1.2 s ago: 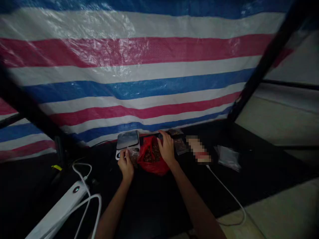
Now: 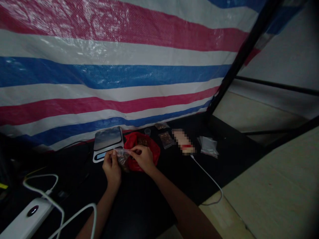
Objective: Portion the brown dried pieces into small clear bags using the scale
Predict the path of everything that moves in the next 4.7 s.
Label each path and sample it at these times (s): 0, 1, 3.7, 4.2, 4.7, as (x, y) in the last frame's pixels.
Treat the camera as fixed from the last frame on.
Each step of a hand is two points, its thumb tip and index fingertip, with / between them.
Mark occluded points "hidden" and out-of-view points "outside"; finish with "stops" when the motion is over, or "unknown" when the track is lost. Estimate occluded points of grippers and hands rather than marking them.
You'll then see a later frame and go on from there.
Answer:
small clear bag of brown pieces: (123, 159) (128, 157) hidden hidden (162, 126)

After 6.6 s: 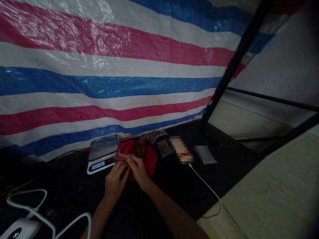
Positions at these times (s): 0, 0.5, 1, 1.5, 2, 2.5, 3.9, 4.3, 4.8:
small clear zip bag: (121, 157) (112, 159) (116, 157) (115, 160) (115, 160) (112, 159) (117, 160) (117, 163) (113, 160)
left hand: (129, 169)/(129, 163) (121, 167)/(122, 164) (121, 166)/(121, 163) (122, 166)/(125, 163) (125, 166)/(126, 165) (119, 165)/(120, 167) (124, 167)/(125, 167) (124, 168)/(124, 170) (121, 165)/(119, 167)
right hand: (127, 159)/(120, 155) (119, 168)/(119, 160) (127, 161)/(123, 155) (124, 166)/(123, 162) (128, 161)/(121, 161) (125, 164)/(123, 154) (126, 164)/(123, 163) (129, 161)/(127, 161) (124, 165)/(122, 164)

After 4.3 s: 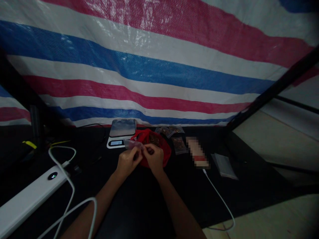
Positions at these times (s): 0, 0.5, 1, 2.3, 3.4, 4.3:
small clear zip bag: (134, 145) (131, 142) (142, 150) (138, 148) (124, 128) (121, 127)
small clear plastic cup: (158, 130) (158, 130) (158, 130) (158, 130) (158, 130) (156, 139)
left hand: (140, 153)/(139, 154) (138, 149)/(135, 150) (141, 154)/(142, 145) (141, 151)/(140, 141) (128, 132)/(125, 124) (139, 149)/(132, 138)
right hand: (145, 147)/(143, 147) (141, 149)/(139, 148) (146, 146)/(144, 144) (141, 148)/(140, 149) (167, 136)/(162, 136) (159, 140)/(157, 135)

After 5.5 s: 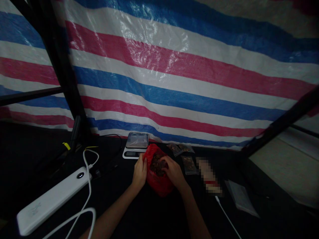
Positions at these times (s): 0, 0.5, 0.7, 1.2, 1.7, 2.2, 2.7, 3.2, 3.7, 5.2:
small clear zip bag: (138, 139) (138, 139) (138, 139) (138, 139) (138, 139) (141, 138) (149, 155) (152, 159) (145, 141) (138, 141)
small clear plastic cup: (161, 164) (153, 170) (151, 171) (158, 163) (163, 155) (166, 154) (167, 154) (161, 157) (171, 152) (157, 165)
red plastic bag of dried pieces: (159, 170) (151, 174) (151, 174) (159, 176) (163, 177) (163, 177) (163, 177) (163, 177) (163, 177) (157, 163)
left hand: (146, 158)/(148, 158) (140, 158)/(140, 157) (142, 157)/(141, 156) (148, 160)/(148, 157) (139, 148)/(136, 143) (145, 140)/(145, 135) (152, 159)/(155, 152) (157, 164)/(158, 157) (150, 143)/(151, 138) (149, 158)/(149, 156)
right hand: (166, 169)/(160, 163) (156, 175)/(149, 168) (152, 176)/(148, 168) (156, 169)/(158, 160) (165, 161)/(167, 152) (167, 159)/(167, 151) (167, 159)/(169, 152) (164, 162)/(164, 149) (174, 156)/(175, 147) (162, 171)/(153, 165)

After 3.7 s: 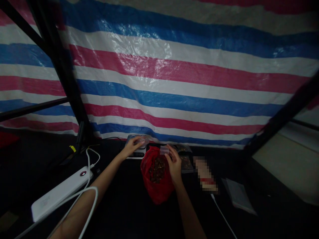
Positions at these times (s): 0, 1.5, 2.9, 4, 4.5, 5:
small clear zip bag: (141, 141) (135, 142) (141, 140) (145, 161) (136, 138) (134, 141)
small clear plastic cup: (164, 151) (153, 163) (158, 153) (153, 157) (161, 156) (158, 162)
red plastic bag of dried pieces: (158, 173) (152, 162) (150, 164) stops
left hand: (144, 142)/(146, 138) (145, 158)/(146, 155) (141, 142)/(140, 135) (148, 165)/(149, 158) (137, 139)/(136, 135) (141, 168)/(135, 170)
right hand: (166, 154)/(168, 146) (158, 169)/(149, 163) (158, 159)/(160, 150) (158, 159)/(155, 151) (164, 159)/(163, 155) (163, 164)/(156, 157)

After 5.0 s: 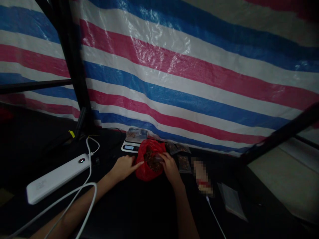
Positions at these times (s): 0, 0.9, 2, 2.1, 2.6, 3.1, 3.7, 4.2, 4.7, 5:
small clear zip bag: (136, 135) (136, 135) (139, 135) (139, 133) (148, 141) (155, 158) (155, 156) (151, 156) (134, 130) (140, 130)
small clear plastic cup: (158, 159) (148, 157) (170, 150) (170, 150) (170, 149) (165, 150) (164, 151) (169, 150) (171, 151) (174, 150)
red plastic bag of dried pieces: (150, 160) (149, 158) (163, 159) stops
left hand: (141, 163)/(134, 164) (138, 153)/(140, 150) (141, 136)/(140, 129) (141, 135)/(139, 129) (153, 142)/(153, 137) (160, 157)/(161, 150) (159, 157)/(160, 152) (154, 149)/(157, 146) (132, 122)/(138, 120) (144, 129)/(143, 125)
right hand: (163, 162)/(157, 154) (151, 164)/(149, 155) (172, 152)/(171, 145) (172, 152)/(172, 145) (170, 153)/(171, 146) (168, 154)/(169, 145) (168, 154)/(168, 146) (174, 152)/(174, 145) (176, 151)/(175, 145) (179, 151)/(178, 145)

